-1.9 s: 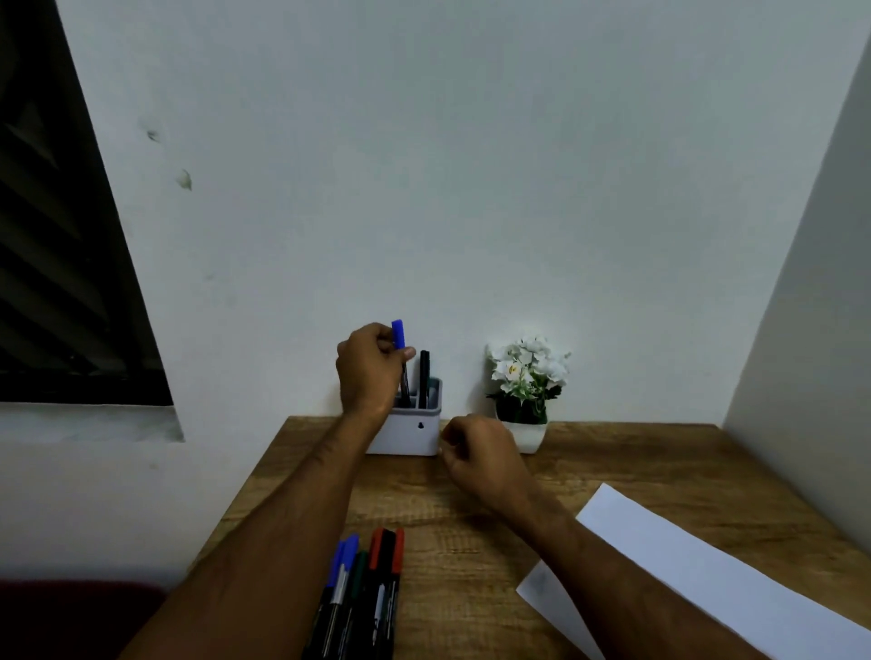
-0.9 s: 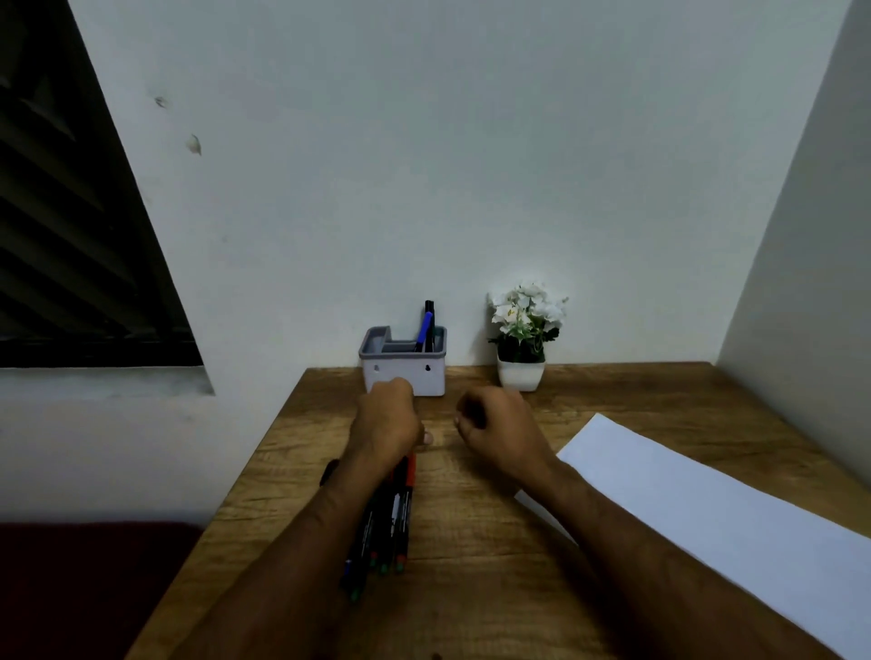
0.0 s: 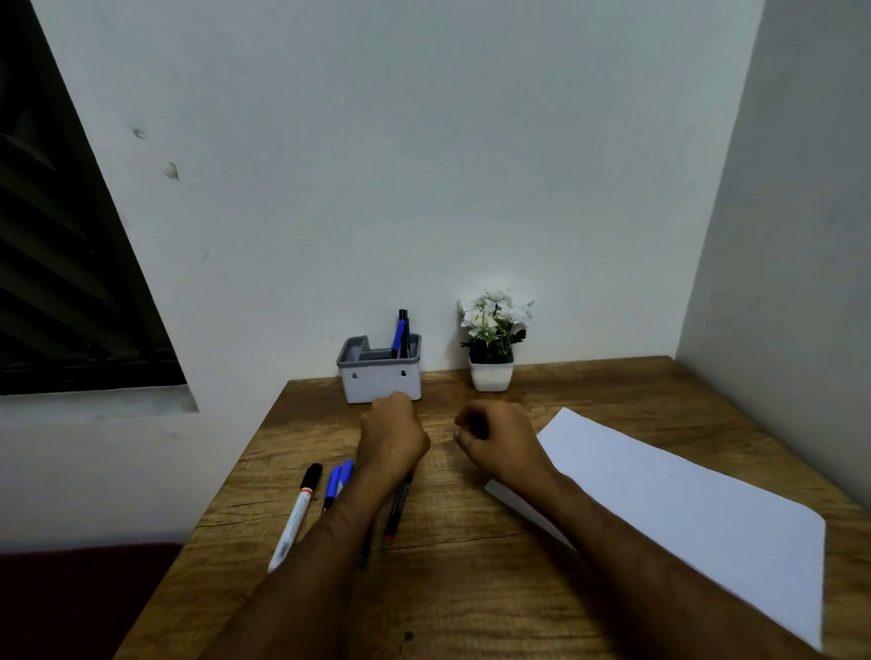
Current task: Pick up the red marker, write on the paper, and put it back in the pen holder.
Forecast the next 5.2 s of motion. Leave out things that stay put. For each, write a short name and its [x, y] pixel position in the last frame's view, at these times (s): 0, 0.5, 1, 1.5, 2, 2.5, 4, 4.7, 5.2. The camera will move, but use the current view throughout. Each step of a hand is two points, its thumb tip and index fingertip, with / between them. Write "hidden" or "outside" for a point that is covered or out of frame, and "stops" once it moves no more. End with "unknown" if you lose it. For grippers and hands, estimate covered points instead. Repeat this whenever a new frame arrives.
red marker: [399, 504] [484, 450] [533, 449] [550, 434] [587, 390] [571, 412] [576, 409] [577, 409] [589, 400]
red marker cap: [434, 434] [461, 414] [426, 393] [478, 437] stops
left hand: [414, 427]/[411, 424] [456, 401]/[457, 400] [426, 385]/[428, 385] [490, 416]/[478, 419] [483, 439]/[461, 434] [491, 460]/[457, 423] stops
right hand: [456, 429]/[454, 419] [457, 425]/[465, 437] [513, 422]/[517, 444] [556, 410]/[533, 395] [557, 399]/[554, 399] [551, 428]/[547, 431] [553, 423]/[553, 428] [556, 423]/[556, 429] [565, 411]/[563, 422]

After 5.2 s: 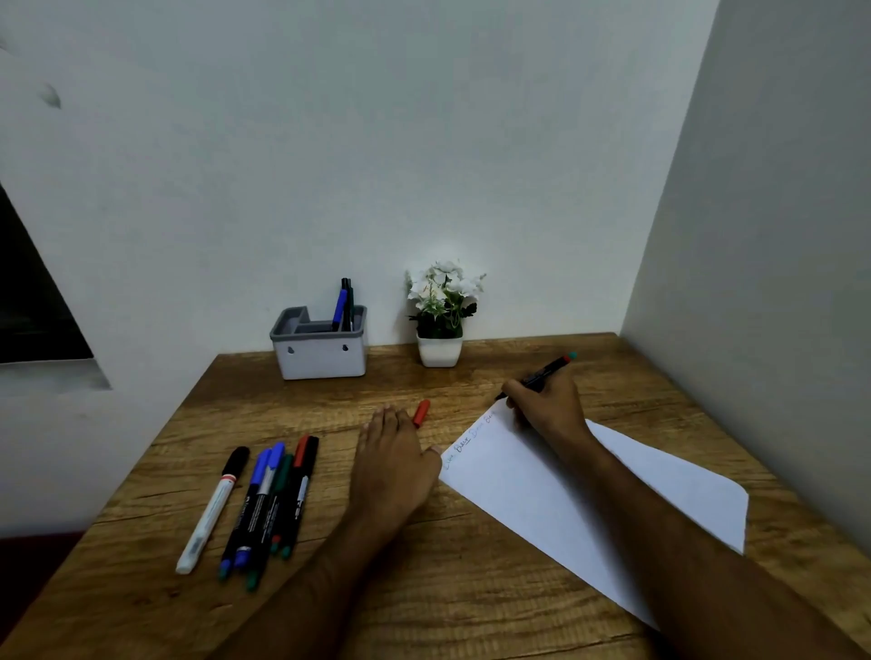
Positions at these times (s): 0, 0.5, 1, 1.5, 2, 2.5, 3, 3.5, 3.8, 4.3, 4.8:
red marker: [536, 377] [541, 364] [527, 369] [489, 373] [475, 385] [471, 388] [440, 375] [330, 313] [299, 269] [331, 309] [330, 311]
red marker cap: [421, 412] [426, 402] [421, 390] [415, 379] [417, 384] [435, 384] [376, 335] [311, 282] [285, 235] [332, 303] [331, 307]
left hand: [434, 439]/[399, 399] [430, 399]/[415, 411] [420, 398]/[422, 405] [404, 381]/[406, 376] [408, 386]/[408, 378] [426, 385]/[423, 380] [407, 371]/[407, 365] [328, 298]/[311, 283] [296, 251]/[280, 233] [325, 317]/[317, 301] [320, 377]/[315, 370]
right hand: [512, 388]/[509, 399] [511, 370]/[511, 371] [521, 360]/[512, 370] [488, 368]/[479, 368] [479, 381]/[468, 380] [467, 383]/[459, 382] [432, 373]/[427, 369] [386, 373]/[386, 355] [369, 362]/[362, 347] [373, 363]/[366, 351] [369, 382]/[361, 365]

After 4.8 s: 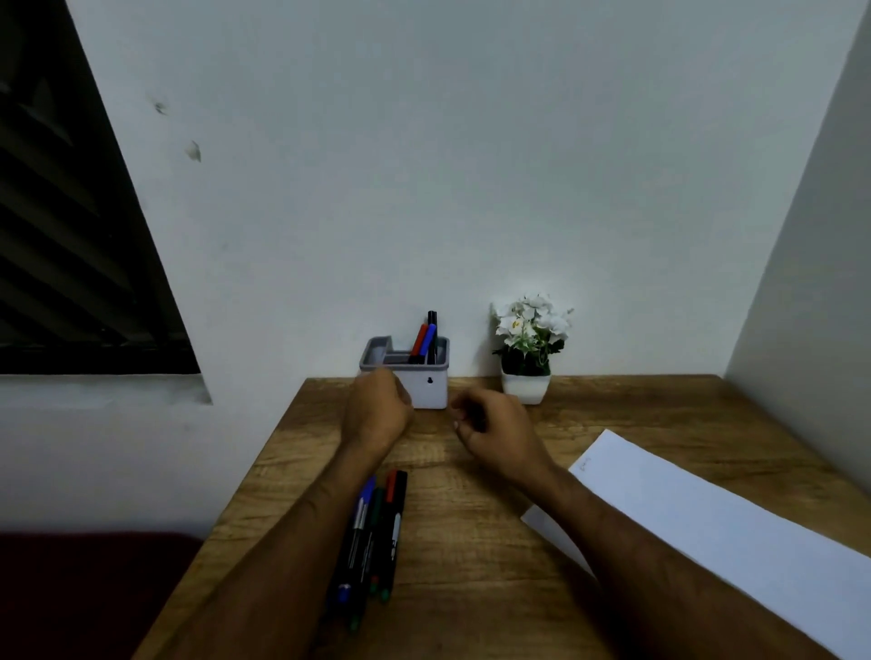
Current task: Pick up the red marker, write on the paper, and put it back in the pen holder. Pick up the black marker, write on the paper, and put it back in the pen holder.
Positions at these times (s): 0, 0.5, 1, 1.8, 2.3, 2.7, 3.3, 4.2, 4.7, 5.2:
black marker: [393, 535] [393, 535] [423, 539] [560, 488] [639, 488] [647, 487] [720, 430] [661, 434] stops
black marker cap: [400, 490] hidden hidden [508, 431] [523, 439] [531, 455] stops
left hand: [408, 411]/[404, 403] [426, 494]/[405, 453] [460, 468]/[444, 445] [500, 422]/[512, 427] [518, 422]/[510, 430] [529, 434]/[511, 446] [521, 490]/[482, 445] stops
right hand: [459, 420]/[450, 402] [479, 443]/[467, 427] [494, 446]/[485, 430] [516, 439]/[518, 467] [581, 436]/[580, 466] [589, 434]/[585, 455] [641, 414]/[632, 406] [610, 442]/[612, 452] stops

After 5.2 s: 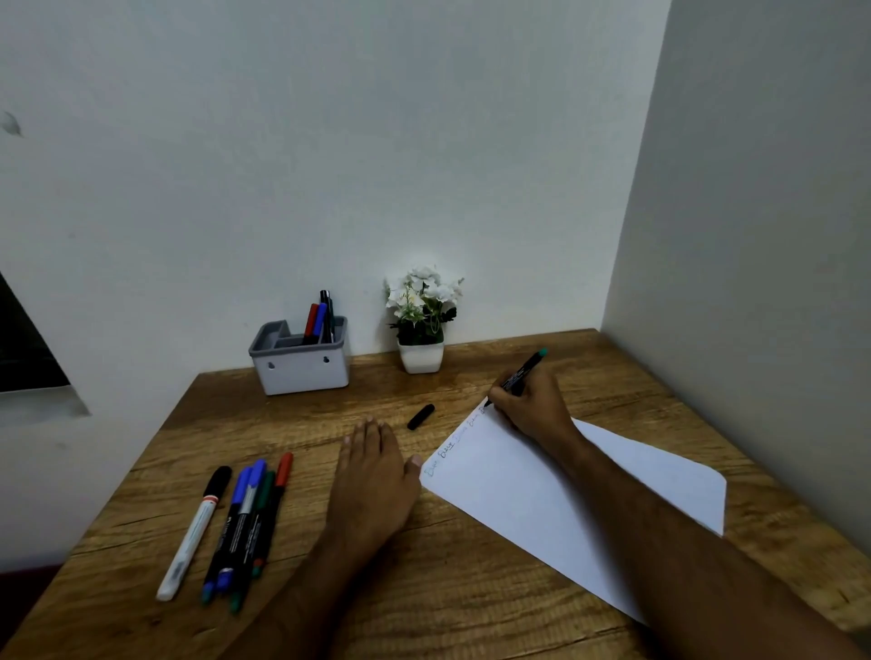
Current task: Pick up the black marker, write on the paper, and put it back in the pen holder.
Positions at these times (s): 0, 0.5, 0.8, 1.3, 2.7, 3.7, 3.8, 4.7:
black marker: [517, 377] [518, 376] [519, 376] [523, 373] [513, 364] [456, 367] [456, 367] [353, 353]
black marker cap: [421, 416] [421, 416] [421, 416] [421, 416] hidden [394, 365] [395, 365] [314, 332]
left hand: [416, 448]/[383, 414] [416, 448]/[385, 414] [416, 448]/[384, 415] [416, 448]/[384, 415] [420, 410]/[428, 416] [383, 365]/[382, 361] [384, 365]/[384, 361] [334, 342]/[313, 326]
right hand: [496, 393]/[498, 403] [497, 392]/[498, 401] [498, 391]/[499, 400] [504, 389]/[504, 402] [502, 361]/[499, 362] [454, 366]/[453, 365] [453, 366]/[452, 365] [364, 385]/[373, 363]

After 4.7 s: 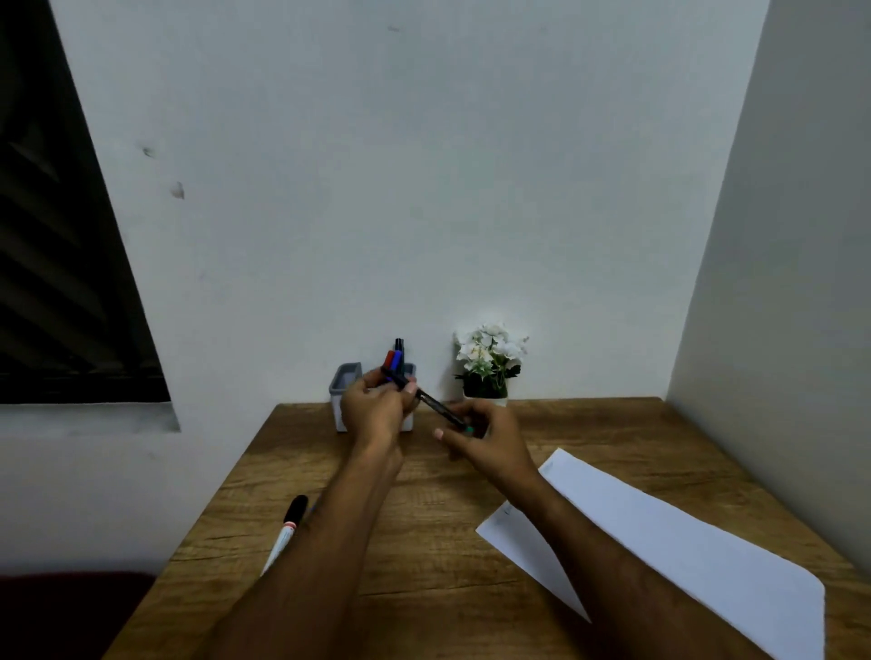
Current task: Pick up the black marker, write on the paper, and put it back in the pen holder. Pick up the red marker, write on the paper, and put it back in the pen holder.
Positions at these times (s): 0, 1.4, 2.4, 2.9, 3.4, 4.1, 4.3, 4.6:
black marker: [429, 401] [375, 370] stops
black marker cap: [396, 378] [376, 367] stops
red marker: [344, 548] [344, 548] [390, 520] [467, 486] [517, 506] [575, 422] [618, 409] [610, 429]
red marker cap: [355, 505] [355, 505] [404, 479] [442, 441] [399, 425] [446, 480] [450, 477] [455, 474]
left hand: [413, 389]/[394, 373] [372, 391]/[368, 381] [408, 461]/[409, 459] [441, 435]/[440, 432] [400, 426]/[399, 417] [454, 459]/[443, 451] [453, 454]/[467, 438] [501, 490]/[521, 473]
right hand: [436, 433]/[446, 413] [415, 442]/[406, 433] [424, 466]/[424, 471] [449, 457]/[447, 484] [496, 477]/[496, 506] [567, 435]/[561, 415] [586, 416]/[575, 419] [579, 438]/[581, 439]

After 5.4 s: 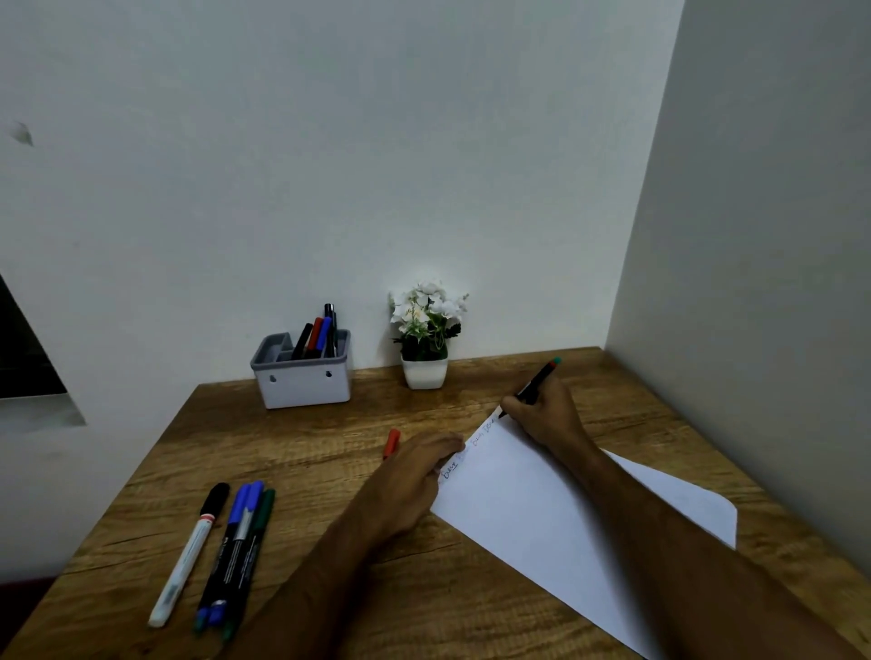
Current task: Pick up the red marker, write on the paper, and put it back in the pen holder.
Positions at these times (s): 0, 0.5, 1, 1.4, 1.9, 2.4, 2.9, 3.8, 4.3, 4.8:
red marker: [531, 386] [531, 386] [533, 384] [535, 381] [536, 382] [552, 359] [511, 381] [445, 399] [444, 399] [393, 389]
red marker cap: [392, 442] [392, 442] [392, 442] [392, 442] [392, 442] hidden hidden [384, 390] [402, 389] [358, 373]
left hand: [435, 459]/[463, 433] [432, 459]/[461, 432] [433, 458]/[462, 432] [430, 460]/[461, 436] [430, 458]/[460, 433] [421, 444]/[437, 424] [388, 446]/[394, 450] [373, 398]/[376, 385] [396, 400]/[395, 386] [374, 391]/[357, 364]
right hand: [509, 404]/[514, 409] [511, 402]/[513, 407] [513, 400]/[515, 406] [515, 397]/[516, 403] [518, 398]/[516, 406] [525, 371]/[529, 368] [501, 373]/[485, 373] [446, 393]/[441, 393] [438, 394]/[435, 396] [396, 392]/[399, 381]

